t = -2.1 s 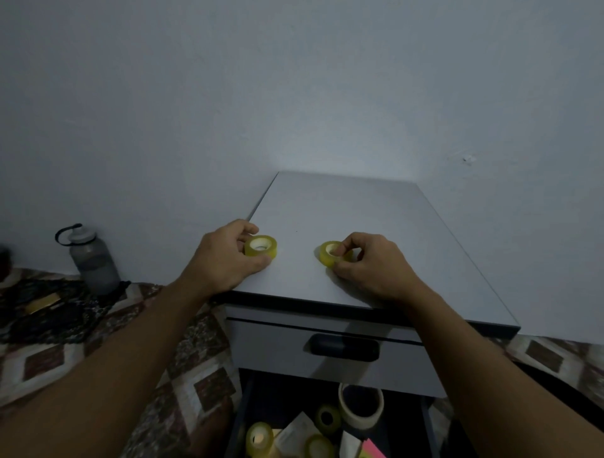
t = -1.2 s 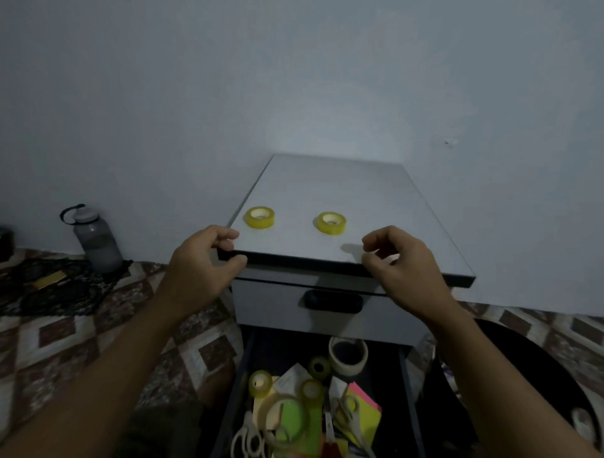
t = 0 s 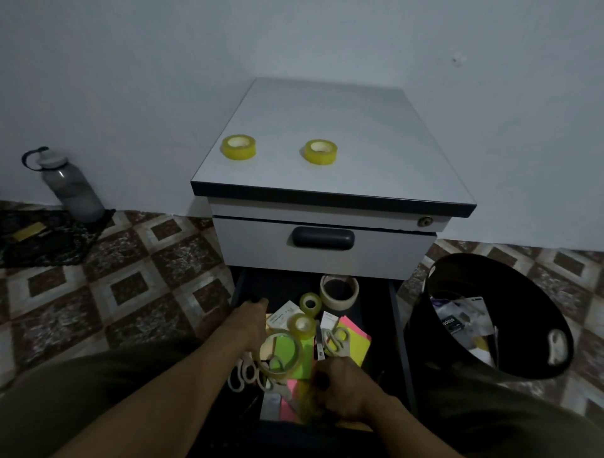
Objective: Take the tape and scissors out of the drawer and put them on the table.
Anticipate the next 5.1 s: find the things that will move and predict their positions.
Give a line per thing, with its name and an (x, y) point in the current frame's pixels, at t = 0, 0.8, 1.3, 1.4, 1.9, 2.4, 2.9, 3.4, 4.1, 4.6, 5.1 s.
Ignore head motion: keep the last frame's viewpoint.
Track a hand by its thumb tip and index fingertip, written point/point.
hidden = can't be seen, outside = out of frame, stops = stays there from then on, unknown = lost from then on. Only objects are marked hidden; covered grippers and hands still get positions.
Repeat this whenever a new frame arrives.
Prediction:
stack of small yellow tape rolls: hidden (273, 307) (279, 307) (286, 307) (313, 304) (314, 302) (303, 294) (279, 265) (247, 110) (250, 121) (247, 121)
stack of small yellow tape rolls: (310, 399) (304, 320) (313, 315) (325, 311) (346, 329) (345, 328) (345, 319) (343, 283) (327, 108) (314, 123) (313, 125)
left hand: (263, 332)/(264, 295) (272, 311)/(277, 288) (283, 312)/(284, 287) (291, 313)/(290, 286) (319, 317)/(315, 292) (319, 315)/(318, 298) (308, 306)/(308, 276) (290, 286)/(297, 243) (260, 122)/(256, 95) (260, 127)/(259, 105) (260, 129)/(255, 108)
right hand: (322, 390)/(319, 386) (309, 324)/(309, 310) (307, 330)/(310, 310) (318, 329)/(324, 309) (331, 341)/(347, 321) (327, 341)/(346, 315) (331, 335)/(343, 308) (335, 309)/(338, 267) (319, 125)/(322, 95) (303, 132)/(309, 111) (301, 133)/(309, 109)

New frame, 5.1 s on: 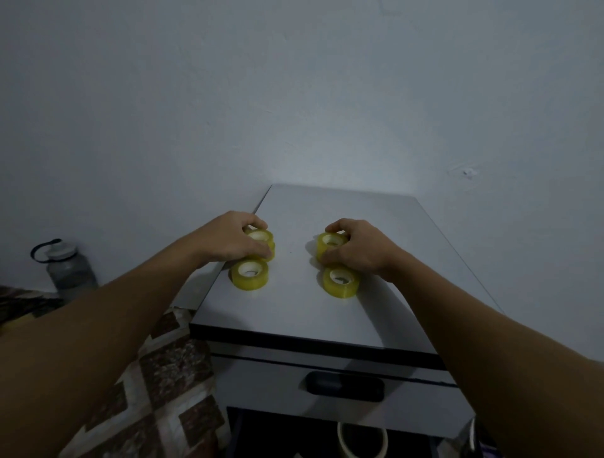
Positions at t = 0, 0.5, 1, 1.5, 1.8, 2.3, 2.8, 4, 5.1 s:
large thin clear tape roll: outside outside outside outside outside outside outside (276, 204) (273, 228)
white masking tape roll: (362, 441) (362, 441) (362, 441) (360, 438) (360, 437) (358, 453) outside (341, 201) (323, 224)
left hand: (274, 251)/(270, 226) (261, 238)/(256, 221) (288, 423)/(285, 406) outside outside outside outside (286, 217)/(275, 190) (278, 211)/(265, 195)
right hand: (319, 256)/(326, 227) (373, 251)/(370, 238) (380, 446)/(377, 452) outside/(370, 444) outside outside outside (356, 197)/(343, 198) (329, 241)/(325, 228)

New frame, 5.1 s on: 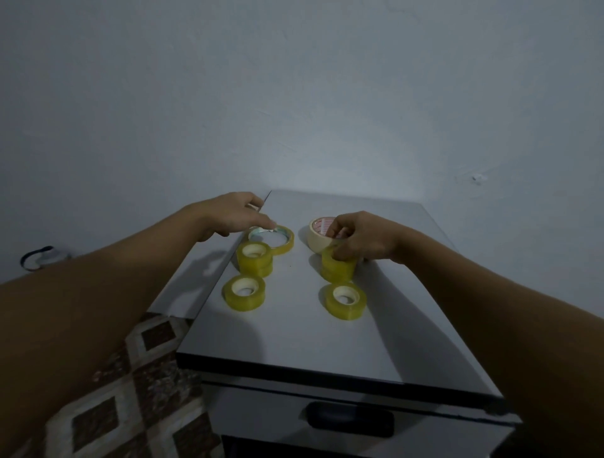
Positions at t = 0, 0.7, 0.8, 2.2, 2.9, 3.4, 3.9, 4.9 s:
left hand: (277, 222)/(263, 203) (258, 224)/(250, 205) (252, 233)/(246, 212) outside outside outside outside outside
right hand: (332, 254)/(327, 240) (366, 236)/(354, 222) (379, 244)/(366, 228) outside outside outside outside outside

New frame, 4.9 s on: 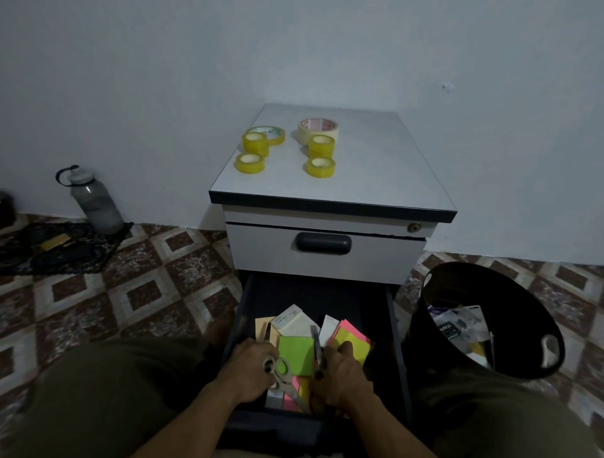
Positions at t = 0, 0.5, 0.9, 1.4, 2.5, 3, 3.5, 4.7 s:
small white scissors: (264, 342) (264, 337) (277, 224) (366, 127) (361, 150) stops
small cream scissors: (334, 351) (333, 346) (418, 209) (422, 139) (400, 153) stops
red-handled scissors: (317, 354) (317, 354) (317, 354) (317, 354) (317, 354) (317, 354) (324, 377) (331, 362)
left hand: (273, 376)/(280, 356) (279, 362)/(284, 333) (305, 254)/(308, 223) (382, 141)/(378, 124) (373, 118)/(369, 109) (314, 191)/(312, 183) (281, 364)/(285, 343) (279, 387)/(282, 360)
right hand: (306, 378)/(323, 352) (332, 357)/(330, 353) (407, 228)/(415, 220) (410, 147)/(413, 145) (422, 134)/(415, 129) (374, 204)/(371, 202) (328, 363)/(325, 350) (329, 377)/(332, 355)

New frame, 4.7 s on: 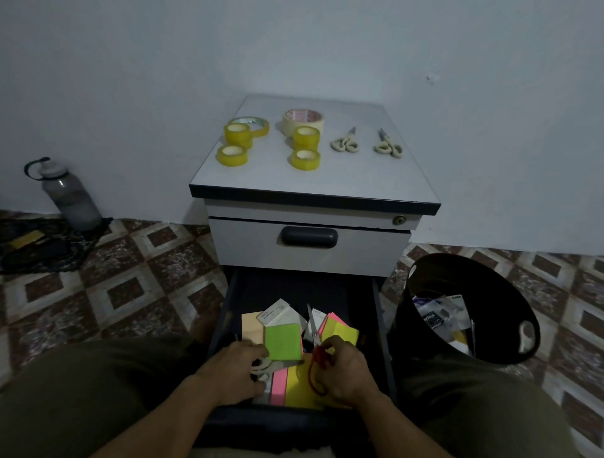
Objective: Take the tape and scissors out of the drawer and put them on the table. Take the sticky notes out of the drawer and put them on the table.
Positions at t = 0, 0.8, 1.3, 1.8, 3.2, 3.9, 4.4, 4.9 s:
larger white scissors: (268, 366) (247, 270) (319, 126) (352, 132) (341, 140) stops
red-handled scissors: (318, 355) (349, 293) (409, 144) (395, 134) (389, 140) stops
left hand: (266, 383)/(270, 356) (247, 288)/(251, 261) (335, 131)/(322, 124) (360, 134)/(344, 130) (295, 165)/(298, 157) (273, 327)/(275, 306) (272, 335)/(270, 307) (272, 358)/(271, 320)
right hand: (316, 370)/(319, 349) (350, 318)/(346, 282) (402, 161)/(406, 133) (387, 144)/(392, 130) (391, 155)/(387, 146) (338, 318)/(339, 297) (322, 350)/(330, 309) (335, 345)/(328, 313)

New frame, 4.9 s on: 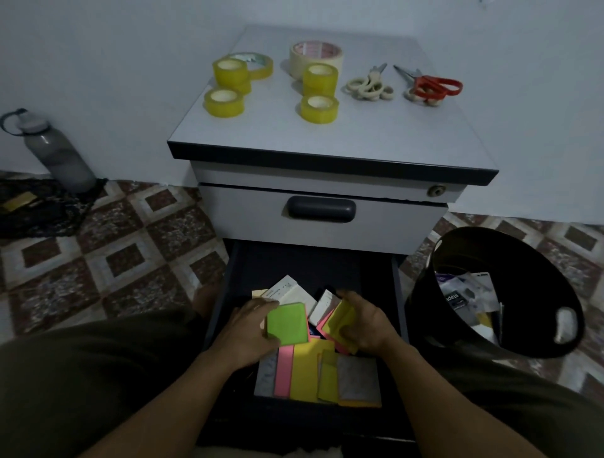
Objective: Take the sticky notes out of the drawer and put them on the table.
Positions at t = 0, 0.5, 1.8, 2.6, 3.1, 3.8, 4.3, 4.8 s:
large yellow sticky note stack: (304, 372) (299, 373) (290, 369) (285, 369) (284, 368) (276, 366) (284, 316) (403, 110)
small yellow and pink sticky note stack: (340, 323) (341, 325) (352, 371) (340, 361) (331, 375) (341, 325) (386, 297) (489, 127)
left hand: (276, 342)/(276, 300) (271, 373)/(277, 317) (268, 365)/(291, 346) (263, 365)/(289, 346) (263, 368)/(287, 347) (258, 357)/(280, 338) (262, 308)/(280, 276) (347, 125)/(370, 103)
right hand: (346, 329)/(340, 293) (350, 329)/(341, 295) (357, 355)/(343, 343) (359, 353)/(335, 331) (340, 371)/(321, 341) (350, 319)/(332, 291) (405, 298)/(379, 265) (499, 143)/(483, 100)

